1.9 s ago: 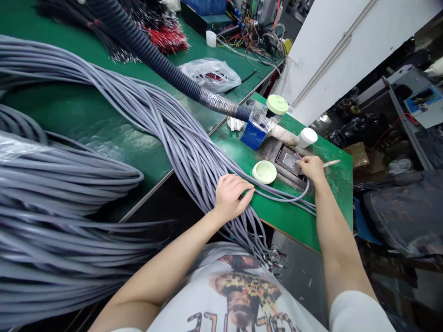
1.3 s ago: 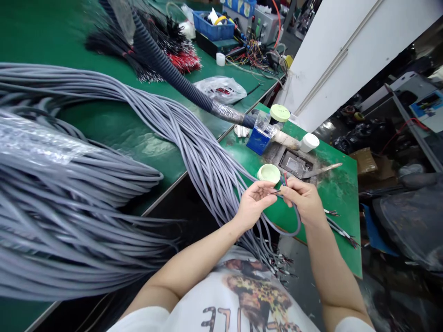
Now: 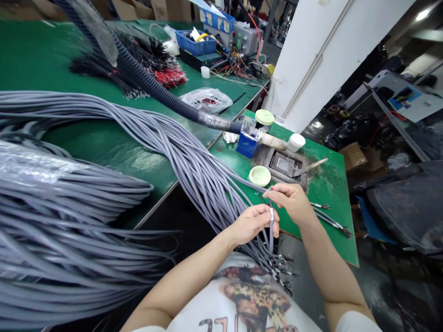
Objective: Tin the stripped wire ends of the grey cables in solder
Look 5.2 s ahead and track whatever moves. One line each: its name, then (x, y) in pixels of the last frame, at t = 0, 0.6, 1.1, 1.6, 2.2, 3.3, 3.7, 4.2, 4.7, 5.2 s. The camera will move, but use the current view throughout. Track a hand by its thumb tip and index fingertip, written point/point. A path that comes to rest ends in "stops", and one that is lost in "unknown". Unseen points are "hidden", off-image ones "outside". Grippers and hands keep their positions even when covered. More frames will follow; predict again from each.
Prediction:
grey cable with stripped coloured wire ends: (271, 235) (263, 235) (261, 227) (260, 223) (270, 224) (303, 181) (299, 179) (297, 178) (299, 179) (299, 165)
left hand: (270, 214)/(275, 219) (264, 215)/(269, 217) (258, 208)/(263, 210) (256, 202)/(261, 204) (265, 206)/(267, 209) (245, 188)/(247, 181) (245, 188)/(247, 182) (245, 188)/(247, 183) (245, 188)/(247, 183) (244, 187)/(240, 173)
right hand: (269, 193)/(266, 197) (270, 195)/(269, 197) (263, 192)/(263, 198) (269, 206)/(262, 200) (265, 191)/(263, 196) (284, 162)/(281, 161) (279, 161)/(274, 162) (276, 162)/(272, 163) (279, 161)/(275, 162) (300, 150)/(298, 152)

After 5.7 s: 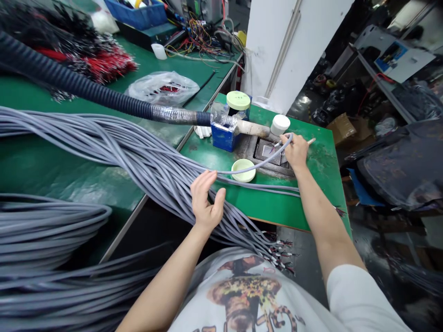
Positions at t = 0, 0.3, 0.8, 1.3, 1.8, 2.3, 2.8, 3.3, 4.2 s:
grey cable with stripped coloured wire ends: (276, 154) (275, 154) (289, 209) (258, 240) (261, 245) (265, 244) (262, 244) (263, 244) (261, 241)
left hand: (223, 190)/(217, 176) (224, 190)/(218, 176) (229, 202)/(234, 195) (246, 214)/(250, 217) (253, 219)/(252, 225) (248, 220)/(248, 218) (247, 213)/(244, 215) (242, 204)/(240, 213) (245, 206)/(246, 204)
right hand: (283, 135)/(281, 140) (281, 137)/(279, 141) (274, 190)/(269, 181) (264, 238)/(249, 241) (264, 235)/(256, 229) (259, 228)/(259, 231) (254, 227)/(254, 231) (254, 228)/(256, 233) (251, 224)/(252, 228)

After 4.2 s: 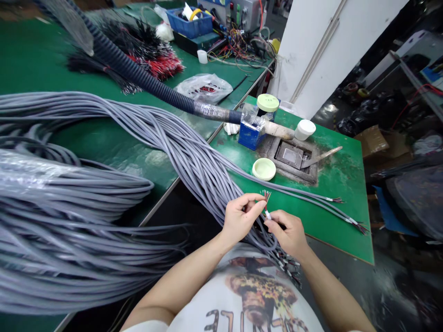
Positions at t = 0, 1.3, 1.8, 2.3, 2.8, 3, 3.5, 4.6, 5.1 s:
grey cable with stripped coloured wire ends: (276, 238) (291, 226) (297, 189) (292, 185) (300, 218) (299, 225) (299, 236) (297, 240) (296, 240)
right hand: (267, 221)/(267, 225) (277, 188)/(284, 197) (293, 159)/(296, 163) (294, 156)/(294, 159) (288, 182)/(286, 192) (289, 190)/(285, 202) (295, 200)/(288, 211) (293, 205)/(288, 217) (290, 206)/(288, 218)

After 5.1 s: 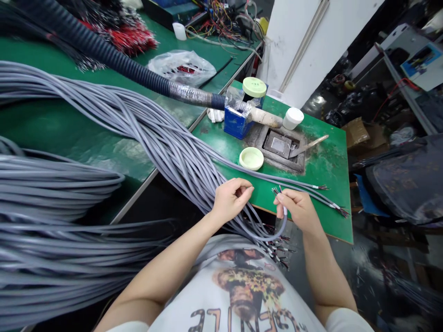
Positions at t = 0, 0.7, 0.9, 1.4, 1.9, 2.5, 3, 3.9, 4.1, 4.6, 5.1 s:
grey cable with stripped coloured wire ends: (283, 227) (277, 228) (276, 228) (276, 224) (276, 224) (276, 224) (276, 224) (273, 225) (273, 226) stops
left hand: (252, 190)/(251, 190) (268, 198)/(266, 201) (267, 196)/(265, 201) (267, 196)/(264, 202) (267, 194)/(265, 200) (268, 196)/(266, 202) (268, 197)/(266, 203) (265, 197)/(264, 202) (266, 198)/(265, 204) (265, 201)/(265, 205) (266, 203)/(265, 205)
right hand: (277, 194)/(275, 206) (270, 201)/(273, 215) (269, 202)/(271, 216) (272, 196)/(270, 205) (272, 197)/(274, 202) (275, 194)/(274, 202) (276, 193)/(274, 202) (270, 198)/(273, 200) (268, 201)/(271, 204) (266, 203)/(270, 206) (265, 204)/(269, 206)

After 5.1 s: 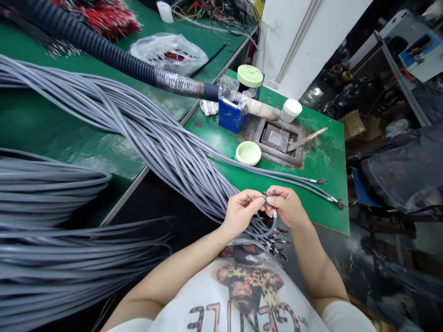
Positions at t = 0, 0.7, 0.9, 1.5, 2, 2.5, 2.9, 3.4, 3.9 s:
grey cable with stripped coloured wire ends: (274, 224) (271, 221) (272, 221) (273, 220) (273, 220) (274, 218) (272, 218) (283, 195) (280, 181)
left hand: (265, 199)/(265, 201) (260, 191)/(260, 194) (262, 190)/(262, 194) (268, 194)/(266, 196) (265, 192)/(262, 197) (267, 194)/(265, 195) (264, 192)/(262, 195) (246, 181)/(247, 177) (241, 180)/(243, 179)
right hand: (264, 200)/(268, 201) (267, 194)/(269, 197) (267, 195)/(268, 201) (268, 194)/(270, 201) (267, 195)/(270, 202) (268, 193)/(269, 198) (265, 193)/(268, 199) (265, 163)/(273, 167) (257, 152)/(260, 153)

